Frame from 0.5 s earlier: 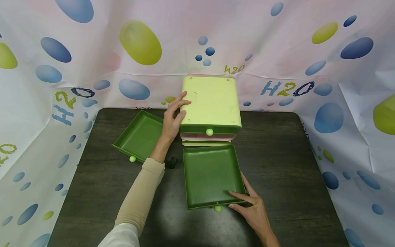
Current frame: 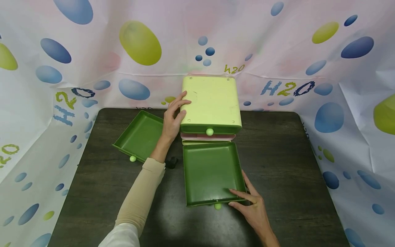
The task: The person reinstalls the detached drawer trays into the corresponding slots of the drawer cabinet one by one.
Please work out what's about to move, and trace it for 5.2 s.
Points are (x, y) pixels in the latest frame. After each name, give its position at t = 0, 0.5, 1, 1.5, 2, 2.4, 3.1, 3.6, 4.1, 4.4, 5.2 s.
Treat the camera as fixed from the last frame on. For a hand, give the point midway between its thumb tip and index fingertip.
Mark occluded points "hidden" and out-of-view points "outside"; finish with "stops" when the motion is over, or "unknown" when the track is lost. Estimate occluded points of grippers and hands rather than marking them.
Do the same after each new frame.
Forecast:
green drawer tray with knob: (214, 174) (213, 173) (213, 170) (212, 169) (210, 166) (210, 163) (210, 162) (210, 159) stops
right hand: (230, 197) (230, 196) (229, 193) (227, 191) (226, 189) (225, 187) (225, 186) (224, 182) stops

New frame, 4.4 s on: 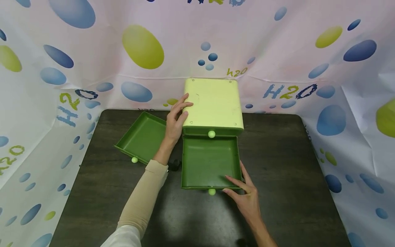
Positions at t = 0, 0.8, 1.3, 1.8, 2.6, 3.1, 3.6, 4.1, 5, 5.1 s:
green drawer tray with knob: (211, 161) (210, 160) (211, 158) (210, 157) (210, 155) (210, 154) stops
right hand: (225, 183) (225, 182) (224, 180) (223, 179) (223, 177) (223, 173) (223, 172) (223, 170) stops

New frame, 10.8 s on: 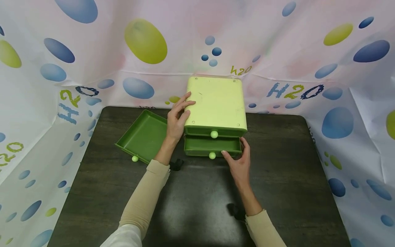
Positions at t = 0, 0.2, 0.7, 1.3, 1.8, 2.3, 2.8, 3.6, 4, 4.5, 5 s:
right hand: (233, 144) (233, 143) (233, 141) (232, 139) (232, 137) (231, 137) (231, 136) (230, 136) (231, 135) (231, 135) (235, 134)

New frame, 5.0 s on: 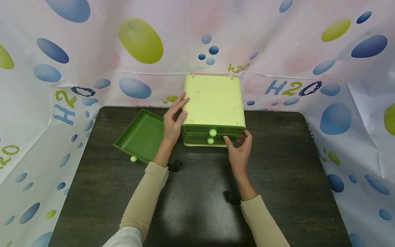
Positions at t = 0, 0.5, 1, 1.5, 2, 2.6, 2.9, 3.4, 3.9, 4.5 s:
left hand: (186, 104) (182, 105) (180, 108) (176, 115) (172, 119) (169, 123) (166, 125) (164, 128) (156, 130) (150, 134)
right hand: (233, 133) (236, 130) (237, 127) (237, 124) (237, 122) (238, 120) (238, 118) (237, 117) stops

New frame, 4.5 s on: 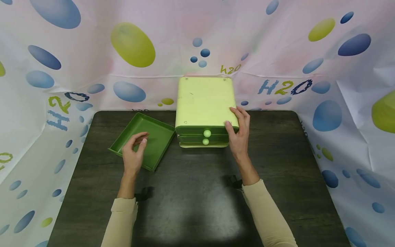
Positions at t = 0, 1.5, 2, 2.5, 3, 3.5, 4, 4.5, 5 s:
left hand: (145, 136) (133, 151) (131, 156) (135, 160) (135, 162) (136, 164) (137, 162) stops

